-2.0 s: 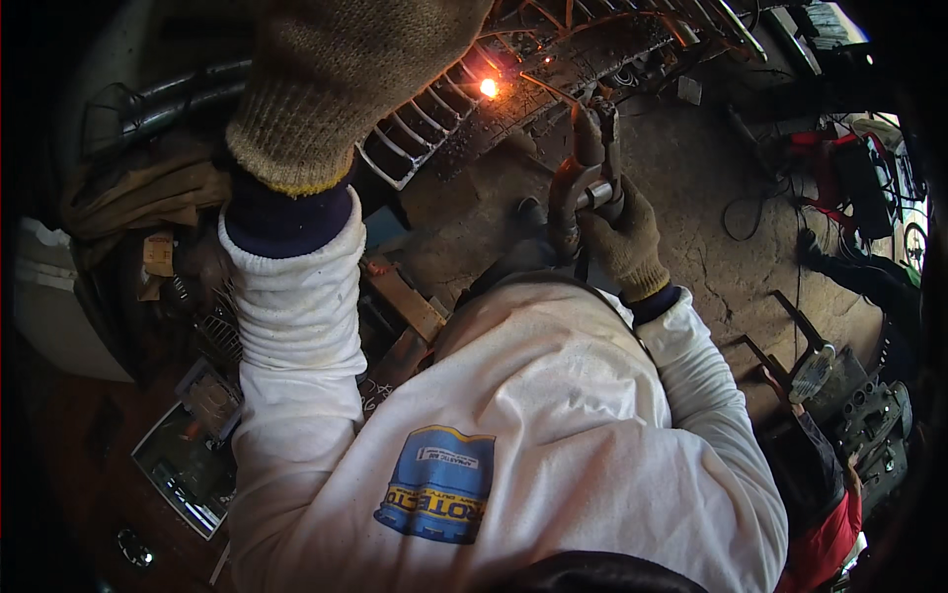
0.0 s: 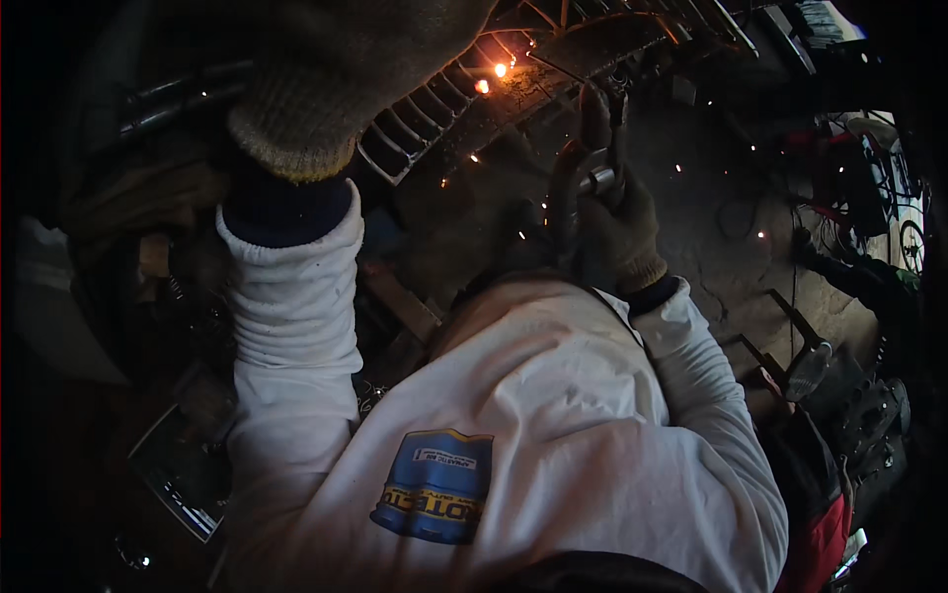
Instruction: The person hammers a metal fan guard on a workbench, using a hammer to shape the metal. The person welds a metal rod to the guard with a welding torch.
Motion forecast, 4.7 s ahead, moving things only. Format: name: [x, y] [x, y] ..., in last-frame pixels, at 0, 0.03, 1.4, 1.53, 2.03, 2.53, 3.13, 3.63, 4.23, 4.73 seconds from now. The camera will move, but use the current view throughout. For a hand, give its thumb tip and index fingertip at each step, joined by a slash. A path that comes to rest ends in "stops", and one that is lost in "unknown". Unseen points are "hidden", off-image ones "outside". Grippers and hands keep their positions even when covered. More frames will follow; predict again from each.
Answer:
welding electrode holder: [590, 169] [590, 166] [566, 164] [571, 166] [586, 163] [590, 159] [588, 166] [617, 150] [610, 148] [624, 158]
curved wire guard section: [630, 12] [631, 7] [620, 8] [625, 11] outside outside outside [727, 0] [734, 6] [770, 30]
right hand: [577, 196]/[582, 170] [577, 194]/[582, 168] [563, 202]/[565, 172] [570, 192]/[568, 174] [589, 195]/[606, 167] [595, 190]/[612, 159] [595, 183]/[604, 158] [610, 182]/[611, 157] stops

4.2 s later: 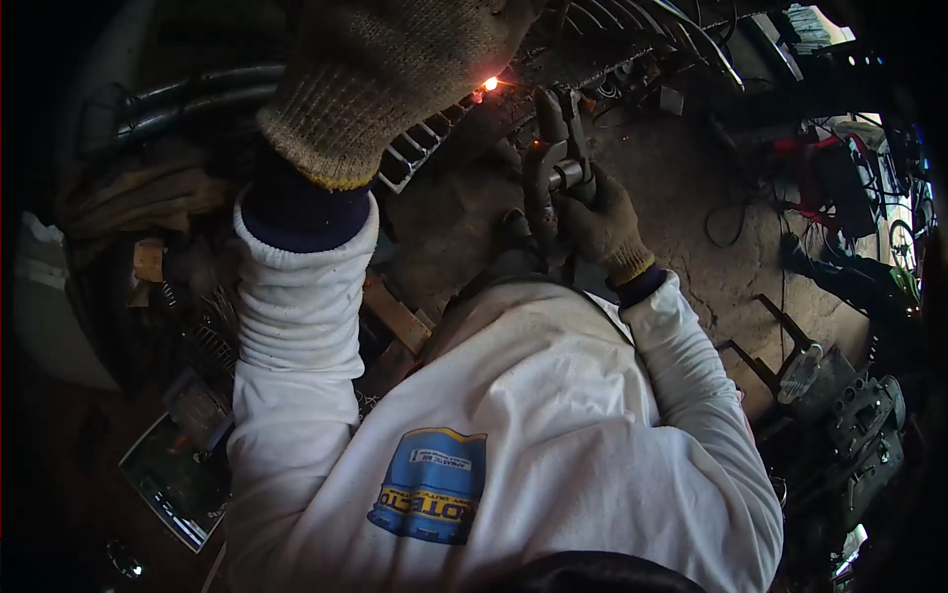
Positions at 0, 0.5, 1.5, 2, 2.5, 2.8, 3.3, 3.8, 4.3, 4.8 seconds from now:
welding electrode holder: [560, 163] [572, 172] [562, 160] [560, 160] [561, 160] [562, 159] [572, 159] [566, 156] [565, 154] [588, 162]
curved wire guard section: [630, 21] [673, 35] [618, 30] [631, 31] [635, 37] [635, 34] [638, 28] [636, 28] [640, 27] [650, 35]
left hand: outside outside outside outside outside outside outside [607, 9]/outside outside outside
right hand: [554, 198]/[558, 170] [556, 196]/[557, 170] [554, 194]/[561, 168] [552, 196]/[562, 168] [558, 194]/[564, 169] [557, 180]/[561, 170] [565, 196]/[572, 169] [558, 193]/[565, 170] [567, 190]/[566, 165] [577, 193]/[577, 162]

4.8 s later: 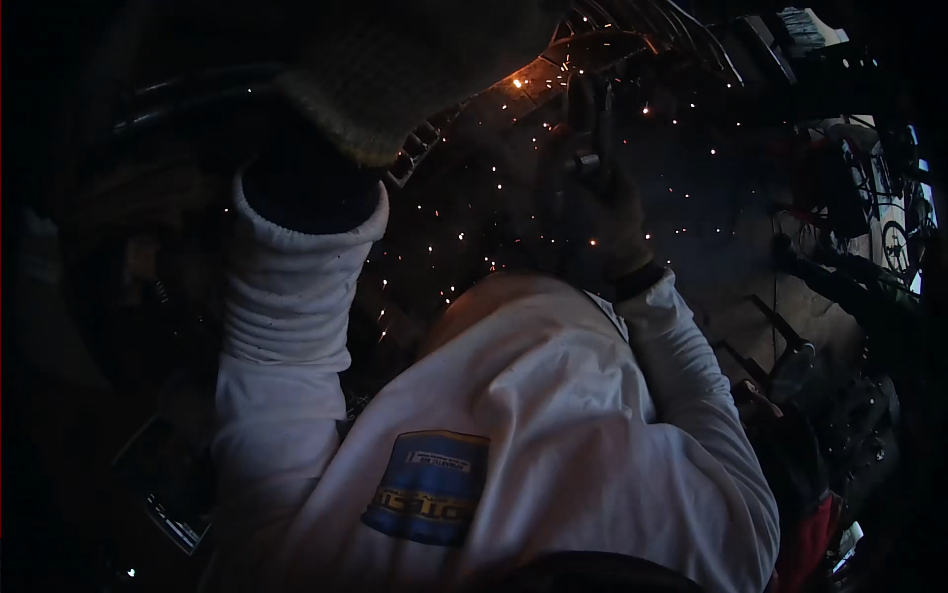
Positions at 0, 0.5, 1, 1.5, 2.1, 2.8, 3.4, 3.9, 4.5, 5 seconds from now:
welding electrode holder: [578, 154] [570, 170] [558, 170] [553, 171] [556, 168] [558, 170] [559, 169] [576, 164] [565, 162] [572, 157]
half-round wire fan guard: [432, 133] [452, 155] [464, 151] [481, 149] [492, 150] [491, 155] [494, 157] [497, 137] [499, 136] [492, 116]
curved wire guard section: [637, 24] [660, 18] outside outside outside [720, 1] [718, 12] [716, 9] [716, 9] [694, 14]
right hand: [567, 185]/[567, 155] [561, 202]/[573, 177] [560, 209]/[569, 176] [561, 205]/[572, 173] [566, 203]/[579, 172] [569, 196]/[583, 171] [557, 188]/[572, 170] [579, 197]/[586, 167] [564, 200]/[578, 170] [570, 190]/[580, 168]

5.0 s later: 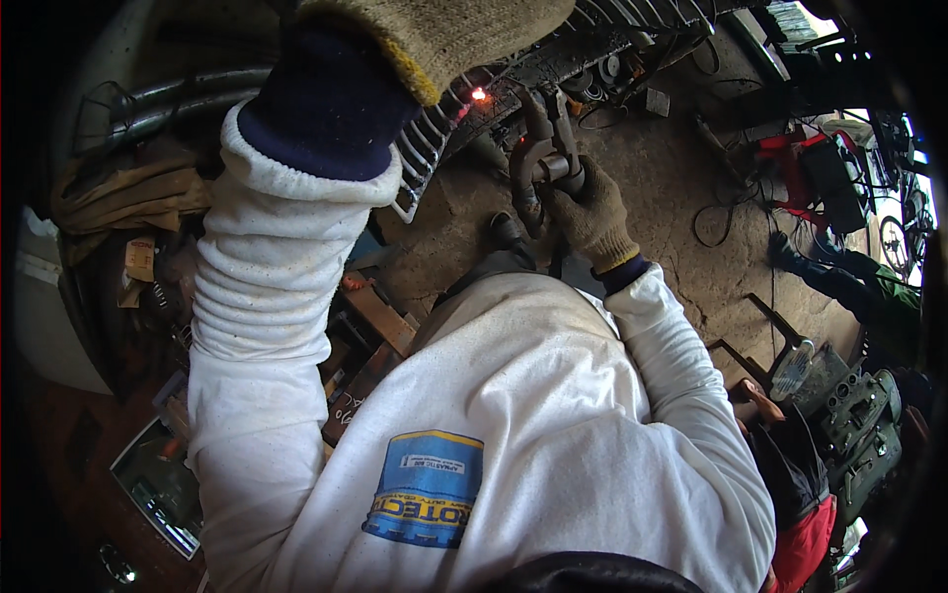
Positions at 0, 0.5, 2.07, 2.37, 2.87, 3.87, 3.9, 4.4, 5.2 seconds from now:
welding electrode holder: [544, 160] [543, 161] [543, 162] [543, 160] [543, 161] [550, 162] [552, 162] [571, 178] [589, 197]
half-round wire fan guard: [441, 126] [440, 148] [446, 149] [448, 151] [452, 152] [449, 156] [451, 154] [464, 104] [423, 51]
curved wire guard section: [630, 9] [640, 20] [654, 20] [656, 23] [655, 28] [654, 27] [656, 28] [632, 19] hidden
right hand: [541, 191]/[553, 170] [541, 193]/[554, 174] [543, 196]/[553, 173] [540, 195]/[554, 178] [541, 189]/[552, 165] [546, 194]/[554, 172] [547, 194]/[555, 173] [564, 208]/[574, 187] [582, 225]/[583, 200]

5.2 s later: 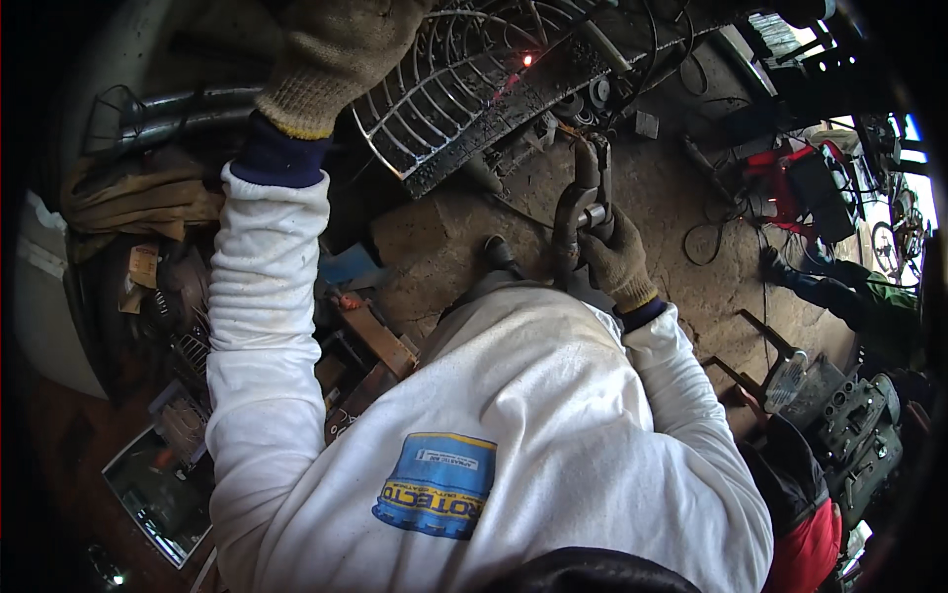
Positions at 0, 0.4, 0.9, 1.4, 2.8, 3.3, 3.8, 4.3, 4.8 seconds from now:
welding electrode holder: [582, 211] [586, 208] [601, 198] [621, 196] [654, 166] [611, 236] [605, 235] [551, 199] [527, 183]
curved wire guard section: hidden hidden hidden hidden hidden [463, 23] [520, 20] [557, 46] [557, 49]
left hand: outside outside outside outside [572, 218]/[578, 197] [346, 10]/outside outside [447, 5]/outside [447, 8]/outside
right hand: [575, 237]/[576, 214] [578, 236]/[580, 218] [592, 227]/[597, 209] [610, 226]/[610, 202] [630, 201]/[629, 173] [590, 260]/[587, 244] [585, 259]/[589, 239] [552, 234]/[553, 219] [532, 219]/[539, 207]

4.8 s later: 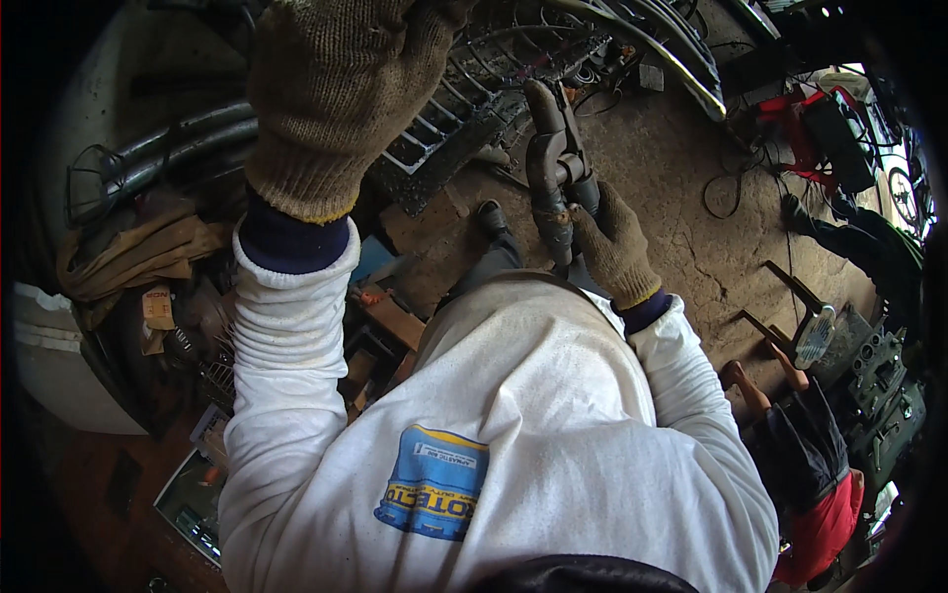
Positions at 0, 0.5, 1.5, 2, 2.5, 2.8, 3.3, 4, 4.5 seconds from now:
welding electrode holder: [557, 166] [552, 165] [559, 160] [547, 168] [548, 175] [550, 177] [560, 182] [547, 180] [543, 188]
curved wire guard section: [622, 27] [627, 31] [609, 25] [614, 27] [620, 31] [610, 44] [611, 98] [632, 73] [618, 76]
left hand: outside [445, 22]/outside outside outside outside outside [475, 36]/[542, 5] [488, 2]/outside [481, 3]/outside
right hand: [569, 208]/[573, 191] [566, 208]/[574, 189] [570, 208]/[569, 179] [557, 212]/[566, 192] [569, 205]/[562, 178] [560, 220]/[563, 184] [563, 228]/[564, 195] [557, 226]/[566, 215] [552, 219]/[564, 206]

